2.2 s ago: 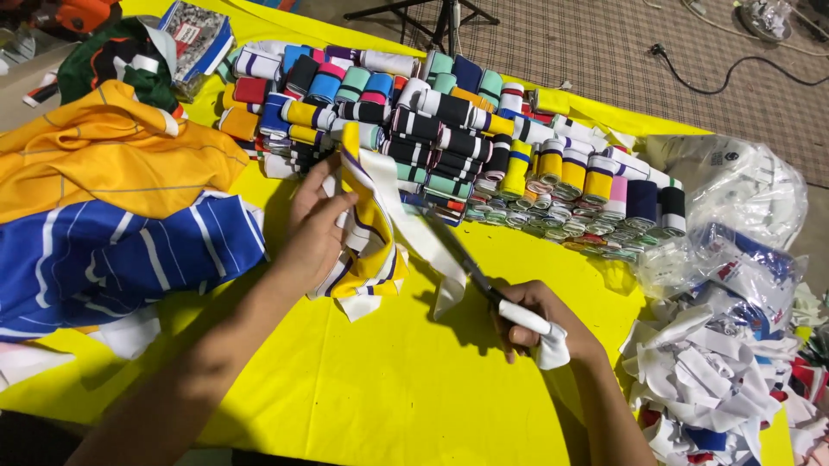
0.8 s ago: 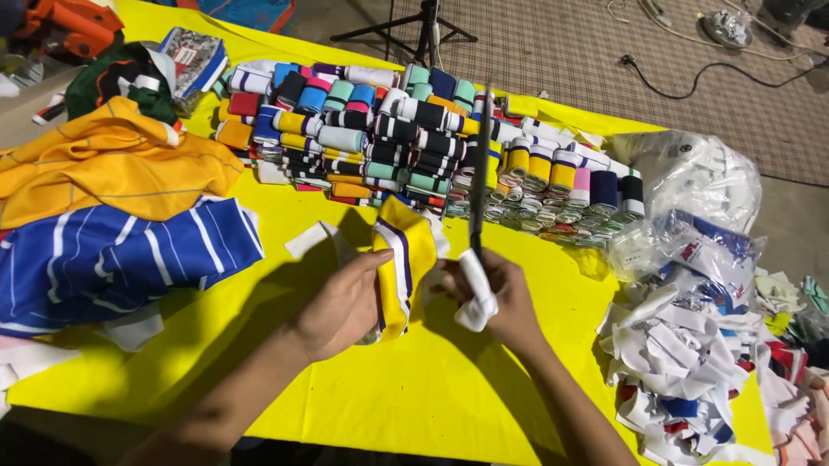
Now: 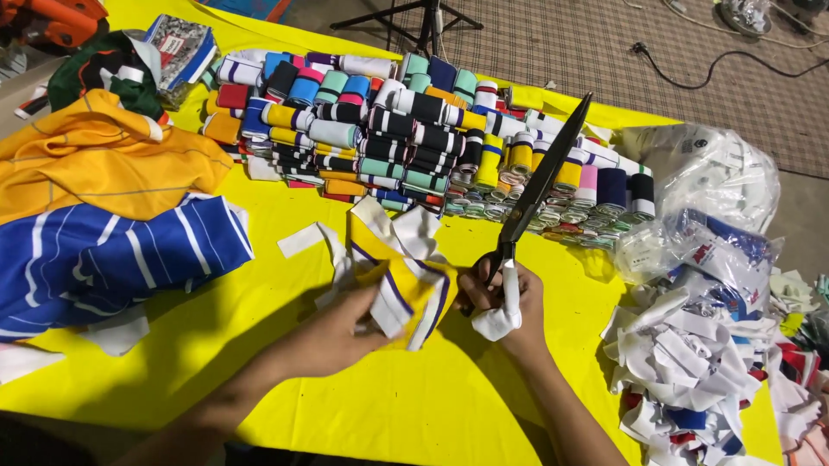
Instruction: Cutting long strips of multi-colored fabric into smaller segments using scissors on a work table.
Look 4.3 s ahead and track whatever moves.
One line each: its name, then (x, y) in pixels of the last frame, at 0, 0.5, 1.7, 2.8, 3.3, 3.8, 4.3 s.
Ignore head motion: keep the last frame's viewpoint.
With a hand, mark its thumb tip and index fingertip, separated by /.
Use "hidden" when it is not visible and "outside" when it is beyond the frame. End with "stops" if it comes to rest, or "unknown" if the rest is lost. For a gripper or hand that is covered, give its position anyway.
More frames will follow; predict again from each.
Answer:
large black scissors with cloth-wrapped handle: (512, 230) (480, 236) (475, 233) (475, 234) (477, 236) (470, 243) (481, 237)
yellow, white and purple striped fabric strip: (399, 278) (398, 258) (392, 251) (390, 252) (400, 263) (404, 274) (399, 259)
left hand: (396, 338)/(412, 307) (410, 268)/(362, 213) (404, 293)/(388, 211) (404, 278)/(412, 242) (393, 276)/(414, 225) (408, 326)/(429, 277) (416, 303)/(418, 281)
right hand: (458, 283)/(476, 284) (440, 298)/(459, 299) (434, 304)/(450, 296) (439, 299)/(454, 290) (441, 302)/(454, 294) (446, 304)/(459, 309) (446, 293)/(455, 294)

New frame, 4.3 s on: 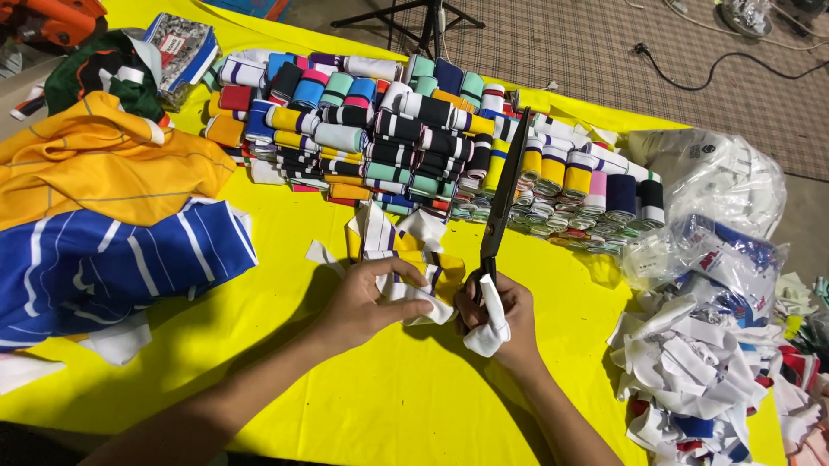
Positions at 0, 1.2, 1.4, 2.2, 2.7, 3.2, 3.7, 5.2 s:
large black scissors with cloth-wrapped handle: (491, 243) (501, 240) (496, 242) (460, 254) (450, 262) (449, 283) (434, 298) (430, 298)
yellow, white and purple striped fabric strip: (408, 265) (409, 274) (408, 266) (403, 262) (397, 264) (382, 247) (375, 240) (393, 249)
left hand: (425, 311)/(427, 288) (419, 317)/(447, 294) (420, 304)/(436, 297) (423, 299)/(416, 246) (397, 265)/(384, 212) (363, 226)/(346, 179) (358, 224)/(357, 216) (388, 253)/(382, 204)
right hand: (455, 301)/(464, 302) (475, 289)/(490, 303) (461, 299)/(473, 306) (434, 308)/(443, 304) (432, 330)/(449, 328) (483, 342)/(475, 336) (472, 357)/(458, 366) (471, 358)/(450, 363)

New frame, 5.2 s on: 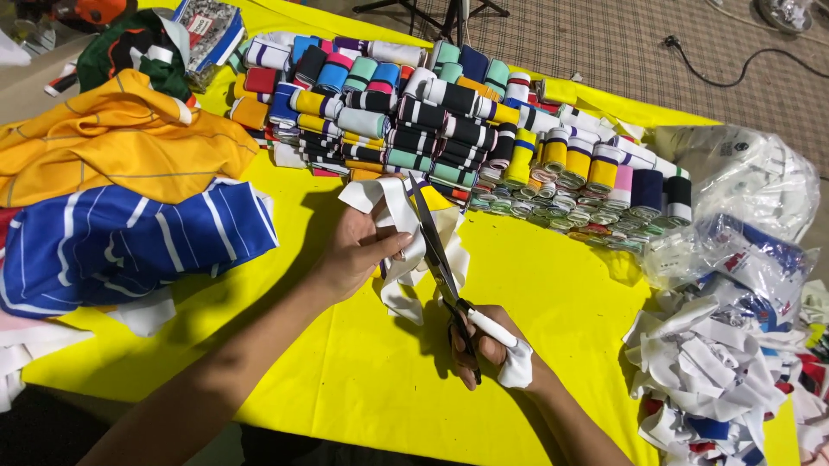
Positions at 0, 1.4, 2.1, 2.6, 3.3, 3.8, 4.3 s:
left hand: (407, 239)/(403, 191) (411, 246)/(403, 200) (410, 246)/(402, 202) (411, 247)/(405, 210) stops
right hand: (487, 346)/(464, 350) (476, 344)/(466, 349) (455, 342)/(479, 348) stops

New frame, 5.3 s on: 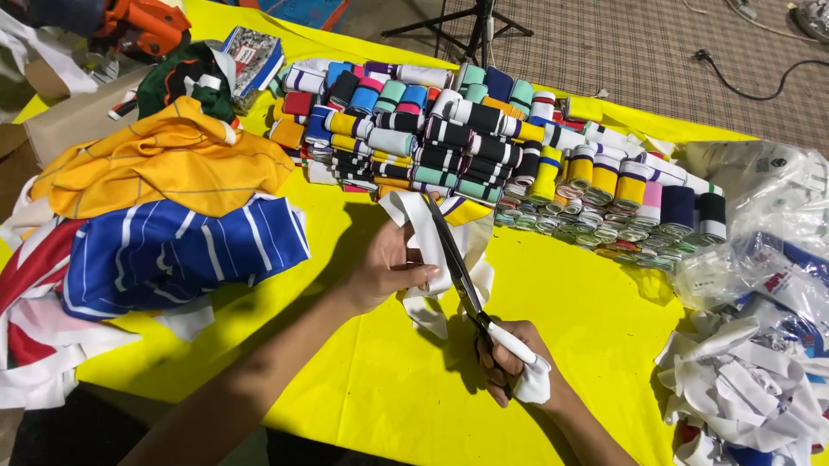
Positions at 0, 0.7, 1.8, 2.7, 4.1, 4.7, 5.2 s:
large black scissors with cloth-wrapped handle: (469, 298) (466, 296) (506, 282) (469, 305) stops
yellow, white and purple striped fabric strip: (438, 246) (438, 244) (448, 252) (427, 230) stops
left hand: (433, 274)/(429, 225) (432, 267)/(427, 214) (466, 282)/(478, 269) (414, 231)/(405, 190) (436, 254)/(416, 199) (435, 259)/(416, 198) (435, 261)/(420, 198)
right hand: (495, 352)/(494, 365) (477, 354)/(504, 368) (524, 334)/(507, 339) (499, 376)/(490, 382) (492, 380)/(485, 378) (474, 375)/(495, 380) (486, 376)/(496, 380)

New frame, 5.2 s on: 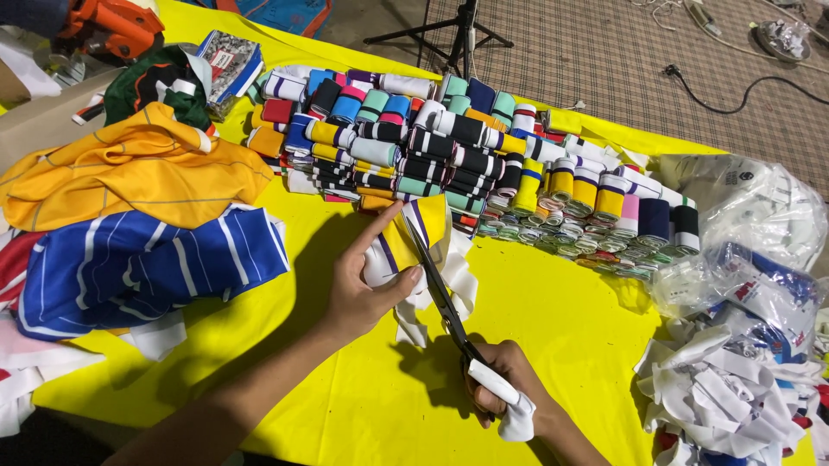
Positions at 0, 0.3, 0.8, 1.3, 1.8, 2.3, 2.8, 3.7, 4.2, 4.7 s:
large black scissors with cloth-wrapped handle: (451, 317) (451, 316) (451, 318) (447, 317) (446, 317) (448, 317) (452, 317) (497, 297) (565, 261) (488, 227)
yellow, white and purple striped fabric strip: (413, 246) (414, 245) (414, 247) (413, 246) (415, 246) (413, 244) (417, 246) (435, 267) (441, 286) (391, 284)
left hand: (418, 273)/(402, 209) (418, 273)/(402, 208) (419, 273)/(403, 208) (419, 273)/(402, 208) (422, 273)/(402, 206) (422, 273)/(401, 202) (424, 273)/(403, 203) (441, 299)/(433, 238) (453, 327)/(457, 259) (387, 347)/(346, 264)
right hand: (470, 389)/(480, 391) (474, 391)/(478, 391) (466, 392)/(475, 390) (462, 385)/(476, 388) (462, 389)/(477, 393) (463, 396)/(473, 391) (478, 404)/(474, 393) (484, 332)/(501, 365) (508, 306)/(518, 309) (447, 285)/(454, 282)

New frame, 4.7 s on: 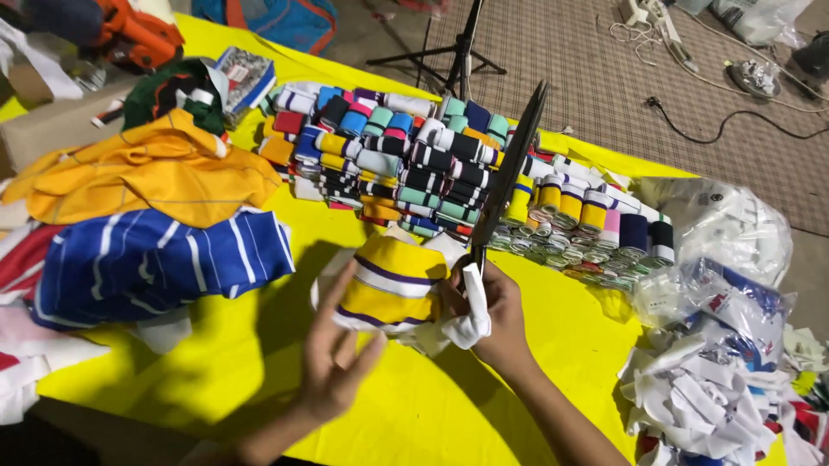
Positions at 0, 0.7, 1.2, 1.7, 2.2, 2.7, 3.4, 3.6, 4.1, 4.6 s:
large black scissors with cloth-wrapped handle: (483, 233) (493, 265) (487, 251) (485, 249) (490, 262) (497, 273) (487, 314) (482, 318) stops
yellow, white and purple striped fabric strip: (392, 282) (428, 283) (422, 281) (422, 281) (430, 281) (427, 278) (410, 256) (417, 263) (421, 272) (423, 271)
left hand: (389, 339)/(352, 262) (452, 308)/(443, 254) (447, 299)/(440, 266) (439, 297)/(437, 279) (434, 291)/(432, 290) (435, 285)/(446, 261) (412, 255)/(411, 221) (421, 263)/(419, 227) (429, 278)/(431, 241) (428, 281)/(430, 242)
right hand: (444, 286)/(450, 283) (458, 305)/(473, 292) (456, 294)/(469, 280) (456, 288)/(469, 276) (464, 311)/(477, 299) (479, 324)/(490, 315) (529, 375)/(519, 343) (525, 380)/(517, 348) (515, 385)/(518, 353) (509, 380)/(513, 365)

